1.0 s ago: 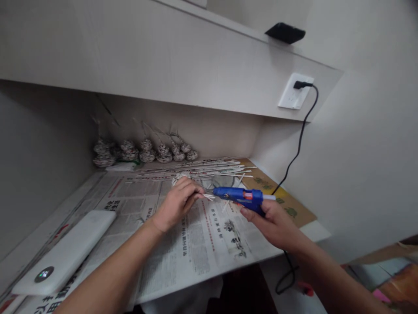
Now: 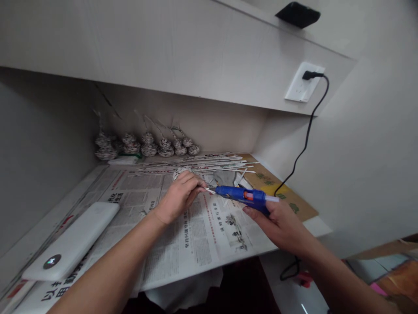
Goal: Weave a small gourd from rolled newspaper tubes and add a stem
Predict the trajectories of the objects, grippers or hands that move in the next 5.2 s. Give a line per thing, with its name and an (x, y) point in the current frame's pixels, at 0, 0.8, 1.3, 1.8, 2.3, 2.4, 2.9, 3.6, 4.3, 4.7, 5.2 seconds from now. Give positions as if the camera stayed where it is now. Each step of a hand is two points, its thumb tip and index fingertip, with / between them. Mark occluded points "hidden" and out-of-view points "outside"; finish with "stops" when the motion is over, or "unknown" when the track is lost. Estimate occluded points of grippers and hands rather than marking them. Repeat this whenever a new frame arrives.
blue hot glue gun: (246, 196) (242, 197) (241, 197) (242, 197) (243, 198) (250, 198) (264, 186) (271, 181) (273, 185) stops
woven newspaper gourd with forked stem: (182, 175) (181, 176) (181, 175) (182, 176) (182, 177) (183, 177) (188, 180) (189, 180) (192, 182) (193, 183) (183, 178)
right hand: (248, 209)/(245, 212) (245, 208)/(239, 202) (244, 207)/(239, 202) (245, 207)/(241, 202) (247, 209)/(243, 207) (250, 209)/(248, 211) (271, 192)/(271, 183) (278, 188)/(277, 181) (213, 186)/(209, 185) (212, 186)/(213, 187) (212, 186)/(213, 186)

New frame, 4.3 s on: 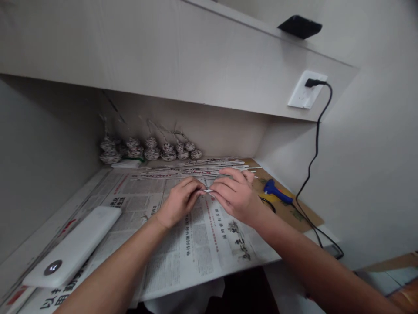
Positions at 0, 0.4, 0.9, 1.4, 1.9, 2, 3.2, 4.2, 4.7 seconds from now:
black-handled scissors: (268, 205) (268, 205) (268, 205) (268, 205) (268, 205) (268, 205) (268, 205) (257, 205) (255, 205)
woven newspaper gourd with forked stem: (195, 188) (195, 189) (185, 183) (183, 182) (190, 191) (191, 191) (184, 182) (189, 189) (187, 186)
left hand: (203, 191)/(205, 191) (204, 193)/(206, 193) (204, 194)/(207, 194) (205, 196)/(207, 195) (206, 194)/(206, 194) (206, 195)/(206, 195) (204, 196)/(205, 195) (201, 189)/(201, 188) (198, 183)/(195, 182)
right hand: (216, 192)/(212, 191) (215, 192)/(216, 193) (214, 192)/(216, 192) (216, 192)/(217, 194) (213, 190)/(215, 193) (213, 191)/(215, 193) (212, 194)/(217, 193) (227, 178)/(230, 177) (254, 200)/(261, 210)

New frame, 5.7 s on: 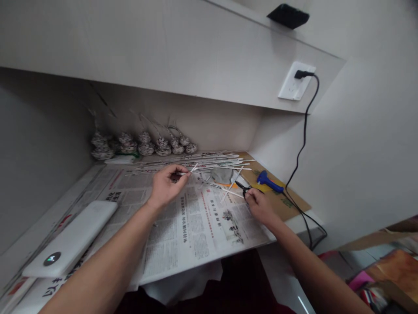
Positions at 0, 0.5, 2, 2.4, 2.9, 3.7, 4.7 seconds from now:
woven newspaper gourd with forked stem: (178, 176) (169, 170) (178, 175) (179, 175) (178, 175) (180, 177) (184, 181)
left hand: (189, 174)/(188, 173) (179, 168)/(177, 166) (190, 174)/(188, 174) (191, 175)/(188, 174) (192, 174)/(188, 175) (195, 177)/(191, 176) (192, 181)/(199, 178)
right hand: (247, 194)/(248, 200) (217, 196)/(218, 200) (198, 172)/(196, 170) (198, 174)/(194, 172) (198, 175)/(195, 172) (198, 173)/(197, 177) (200, 174)/(203, 180)

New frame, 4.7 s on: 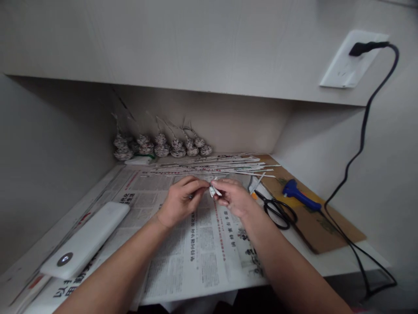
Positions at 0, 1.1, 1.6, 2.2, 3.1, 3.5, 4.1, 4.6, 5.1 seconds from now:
woven newspaper gourd with forked stem: (194, 189) (191, 188) (191, 187) (192, 187) (188, 184) (191, 188) (187, 185) (179, 178) (182, 179)
left hand: (202, 190)/(211, 187) (203, 187)/(202, 186) (205, 187)/(206, 186) (203, 187)/(204, 188) (199, 181)/(199, 182) (204, 188)/(203, 190) (202, 184)/(201, 185) (192, 173)/(191, 169) (194, 176)/(194, 174)
right hand: (212, 183)/(215, 190) (209, 183)/(210, 186) (210, 185)/(212, 188) (210, 185)/(209, 188) (211, 181)/(209, 182) (218, 179)/(210, 180) (232, 168)/(230, 166) (211, 184)/(210, 189) (238, 188)/(240, 191)

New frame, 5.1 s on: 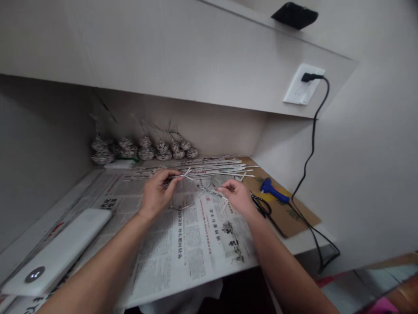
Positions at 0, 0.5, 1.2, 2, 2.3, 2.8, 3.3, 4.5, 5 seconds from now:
black-handled scissors: (261, 206) (251, 205) (216, 237) (208, 223) (209, 221) (209, 220) (221, 215) (247, 198) (250, 199)
woven newspaper gourd with forked stem: (169, 181) (169, 181) (182, 192) (197, 223) (198, 222) (198, 222) (196, 217) (169, 191) (183, 202)
left hand: (181, 178)/(181, 176) (182, 176)/(181, 176) (194, 188)/(192, 187) (195, 192)/(194, 194) (196, 192)/(195, 194) (196, 192)/(194, 194) (188, 185)/(189, 184) (168, 168)/(165, 167) (178, 173)/(177, 173)
right hand: (222, 187)/(224, 190) (261, 210)/(257, 204) (214, 225)/(213, 230) (211, 222)/(210, 208) (211, 221)/(210, 212) (211, 220)/(212, 219) (219, 216)/(222, 221) (252, 196)/(253, 195) (176, 201)/(178, 186)

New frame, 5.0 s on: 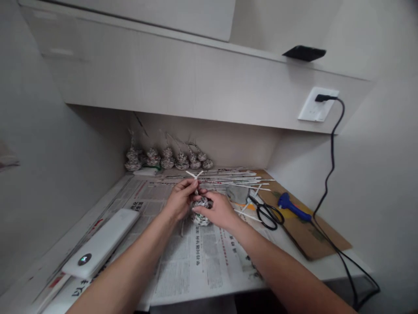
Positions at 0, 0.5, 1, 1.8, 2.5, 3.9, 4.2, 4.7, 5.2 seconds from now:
woven newspaper gourd with forked stem: (202, 210) (204, 203) (212, 214) (218, 210) (220, 202) (217, 209) (217, 214) (218, 219) (206, 200)
left hand: (199, 182)/(197, 183) (206, 189)/(206, 182) (222, 223)/(219, 212) (224, 217)/(224, 208) (229, 219)/(216, 191) (225, 218)/(222, 208) (226, 214)/(222, 203) (227, 223)/(223, 219) (212, 197)/(209, 188)
right hand: (195, 209)/(197, 195) (206, 199)/(205, 191) (213, 193)/(209, 197) (226, 182)/(221, 192) (240, 178)/(233, 186) (223, 183)/(214, 187) (223, 186)/(213, 189) (224, 185)/(220, 196) (216, 188)/(209, 187)

